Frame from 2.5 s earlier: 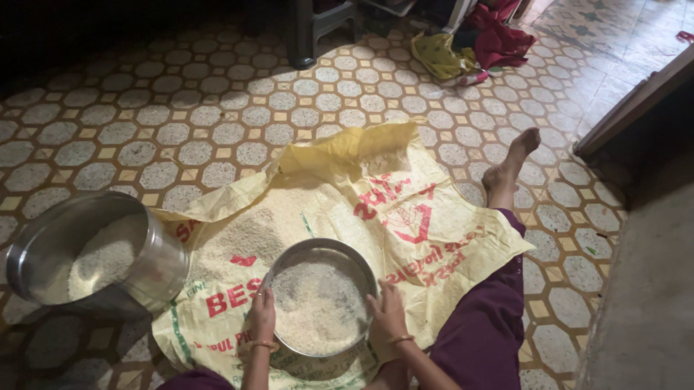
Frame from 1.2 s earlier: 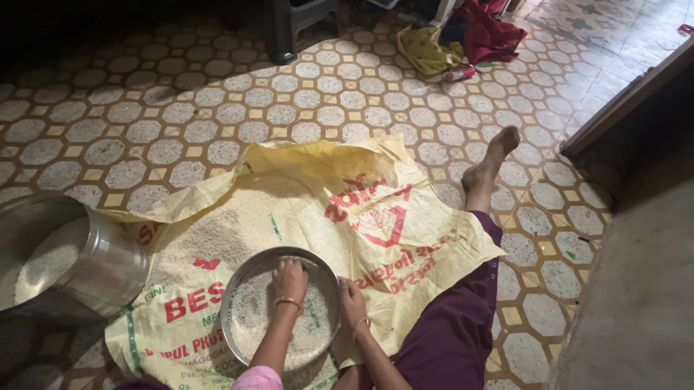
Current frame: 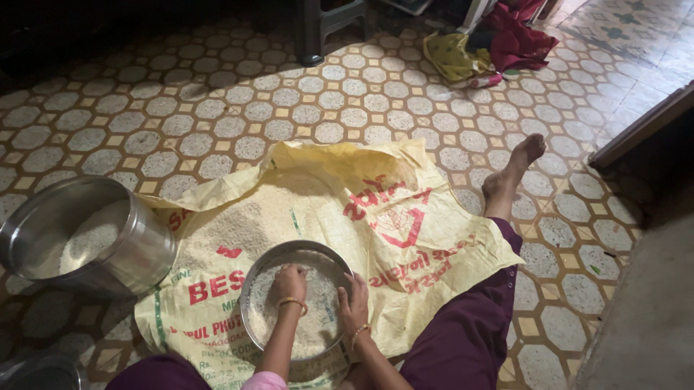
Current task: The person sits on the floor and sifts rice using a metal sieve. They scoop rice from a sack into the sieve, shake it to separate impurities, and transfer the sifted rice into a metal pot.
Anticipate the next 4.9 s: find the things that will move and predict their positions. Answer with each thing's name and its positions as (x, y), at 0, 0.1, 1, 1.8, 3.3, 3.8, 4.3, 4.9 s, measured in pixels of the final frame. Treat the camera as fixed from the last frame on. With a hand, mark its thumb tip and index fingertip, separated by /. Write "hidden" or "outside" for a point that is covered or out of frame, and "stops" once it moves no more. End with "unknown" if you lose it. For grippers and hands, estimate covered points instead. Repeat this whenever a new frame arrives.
left hand: (306, 271)/(305, 271) (308, 270)/(305, 270) (313, 273)/(310, 271) (323, 258)/(316, 259) (304, 313)/(302, 307) (286, 292)/(284, 292) (284, 290)/(283, 289) (341, 220)/(338, 209)

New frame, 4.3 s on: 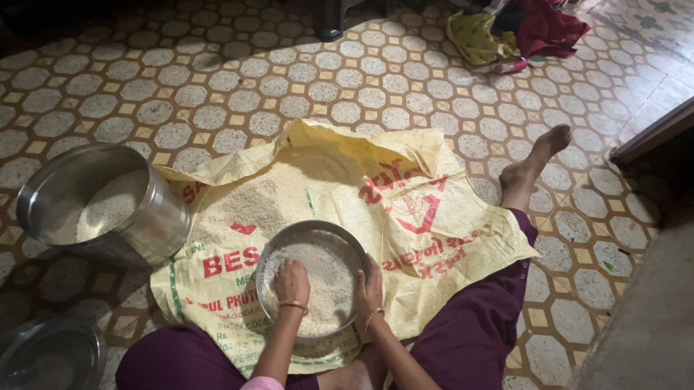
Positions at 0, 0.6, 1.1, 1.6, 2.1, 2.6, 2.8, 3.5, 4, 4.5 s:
left hand: (299, 268)/(297, 267) (364, 202)/(361, 190) (307, 303)/(300, 307) (297, 262)/(299, 257) (330, 311)/(327, 323) (328, 286)/(325, 285) (318, 278)/(314, 277) (337, 308)/(333, 327) (290, 261)/(292, 255) (341, 295)/(309, 274)

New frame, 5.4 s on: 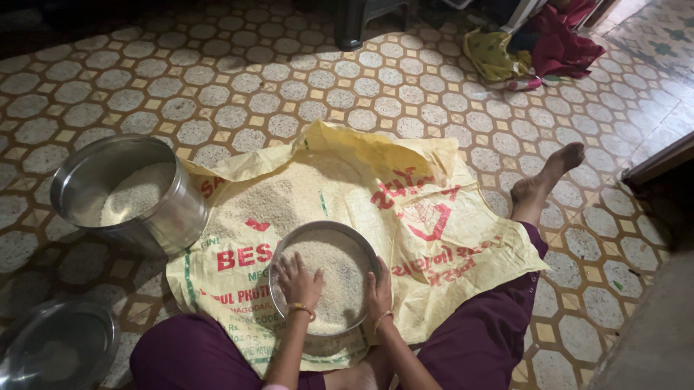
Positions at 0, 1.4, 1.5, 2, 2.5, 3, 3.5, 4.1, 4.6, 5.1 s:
left hand: (325, 270)/(298, 251) (331, 268)/(315, 244) (342, 276)/(330, 252) (353, 263)/(342, 243) (329, 290)/(334, 287) (343, 293)/(330, 268) (329, 267)/(312, 245) (338, 274)/(326, 249) (332, 271)/(317, 249) (332, 269)/(319, 249)

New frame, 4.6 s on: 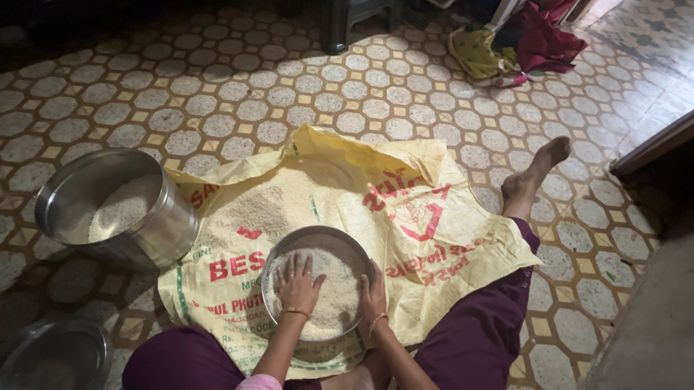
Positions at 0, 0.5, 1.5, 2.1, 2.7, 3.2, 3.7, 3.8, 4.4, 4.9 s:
round metal sieve: (318, 284) (318, 284) (319, 283) (319, 283) (317, 284) (315, 292) (316, 298) (315, 298) (322, 298) (373, 262)
left hand: (328, 276)/(312, 254) (328, 274)/(314, 254) (309, 252)/(310, 252) (309, 256)/(312, 251) (305, 236)/(300, 239) (269, 227)/(266, 227) (266, 241)/(298, 255) (264, 239)/(300, 253) (268, 242)/(302, 257) (290, 250)/(288, 235)
right hand: (365, 276)/(374, 261) (365, 277)/(374, 261) (364, 275)/(375, 262) (370, 273)/(373, 265) (370, 275)/(374, 264) (371, 277)/(374, 265) (371, 275)/(372, 264) (371, 275)/(372, 264) (375, 276)/(376, 263) (418, 269)/(416, 264)

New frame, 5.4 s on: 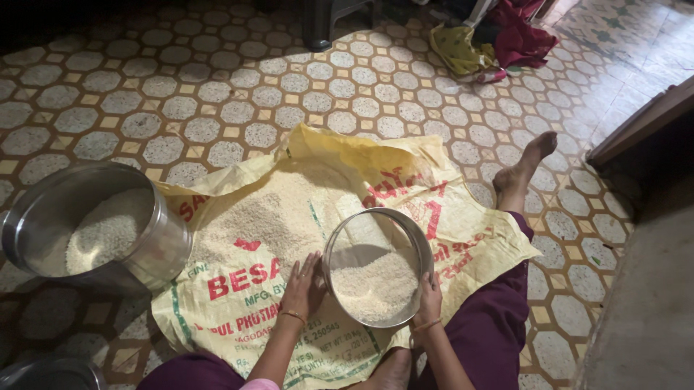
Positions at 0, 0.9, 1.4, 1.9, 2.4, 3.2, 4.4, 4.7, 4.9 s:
round metal sieve: (378, 268) (378, 268) (302, 282) (303, 285) (322, 290) (318, 287) stops
left hand: (325, 287)/(322, 261) (310, 264)/(310, 245) (248, 260)/(258, 263) (262, 264)/(262, 260) (268, 271)/(269, 260) (264, 271)/(260, 265) (330, 275)/(308, 254) (344, 284)/(326, 259) (333, 279)/(315, 256)
right hand: (425, 273)/(423, 266) (424, 271)/(422, 264) (362, 274)/(363, 264) (371, 278)/(370, 269) (377, 277)/(375, 268) (370, 274)/(370, 265) stops

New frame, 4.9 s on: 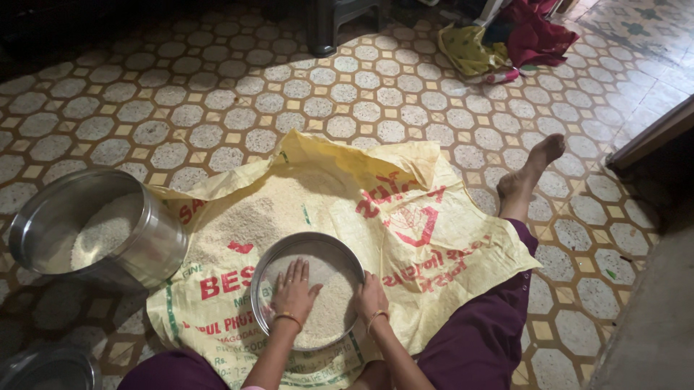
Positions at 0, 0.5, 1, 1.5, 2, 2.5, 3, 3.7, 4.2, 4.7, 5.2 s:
left hand: (321, 283)/(306, 260) (304, 265)/(304, 267) (299, 261)/(301, 260) (301, 259)/(301, 259) (295, 254)/(291, 255) (298, 268)/(302, 264) (297, 278)/(306, 264) (302, 258)/(304, 258) (303, 259)/(303, 260) (297, 251)/(295, 252) (225, 263)/(267, 266)

